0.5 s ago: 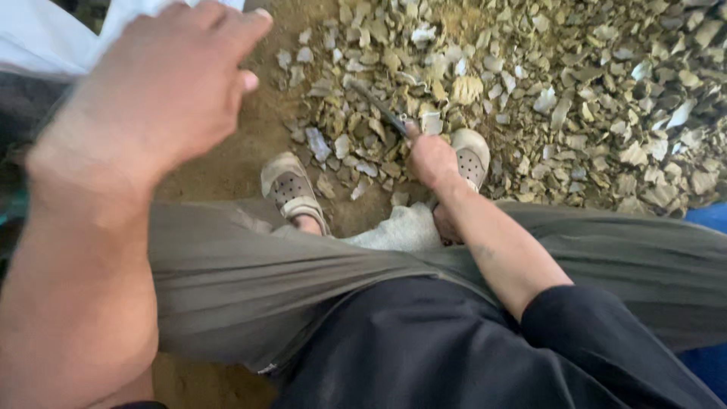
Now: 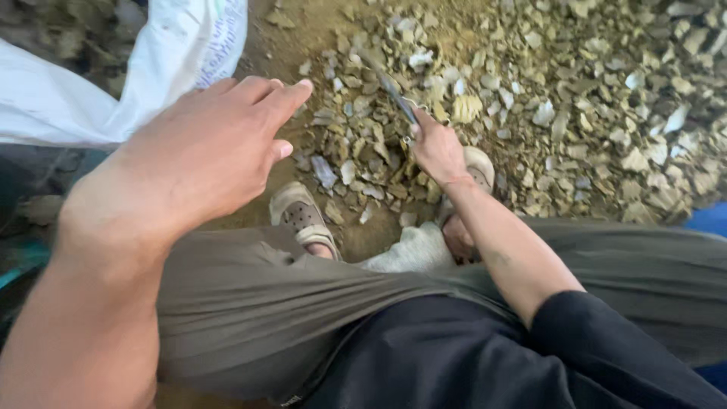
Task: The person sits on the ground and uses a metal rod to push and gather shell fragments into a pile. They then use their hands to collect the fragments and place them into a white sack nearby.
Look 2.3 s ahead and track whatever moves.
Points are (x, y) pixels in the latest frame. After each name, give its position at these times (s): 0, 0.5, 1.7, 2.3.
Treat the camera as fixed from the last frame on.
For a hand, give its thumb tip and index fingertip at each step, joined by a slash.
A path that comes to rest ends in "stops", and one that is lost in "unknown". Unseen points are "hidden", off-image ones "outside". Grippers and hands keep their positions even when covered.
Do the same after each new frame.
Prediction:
flat metal rod: (392, 91) (382, 77) (447, 85) (441, 104)
left hand: (286, 155)/(300, 92) (284, 163)/(313, 99) (298, 156)/(319, 89) (300, 162)/(321, 96)
right hand: (418, 130)/(414, 113) (397, 115)/(397, 116) (444, 117)/(438, 138) (433, 138)/(421, 156)

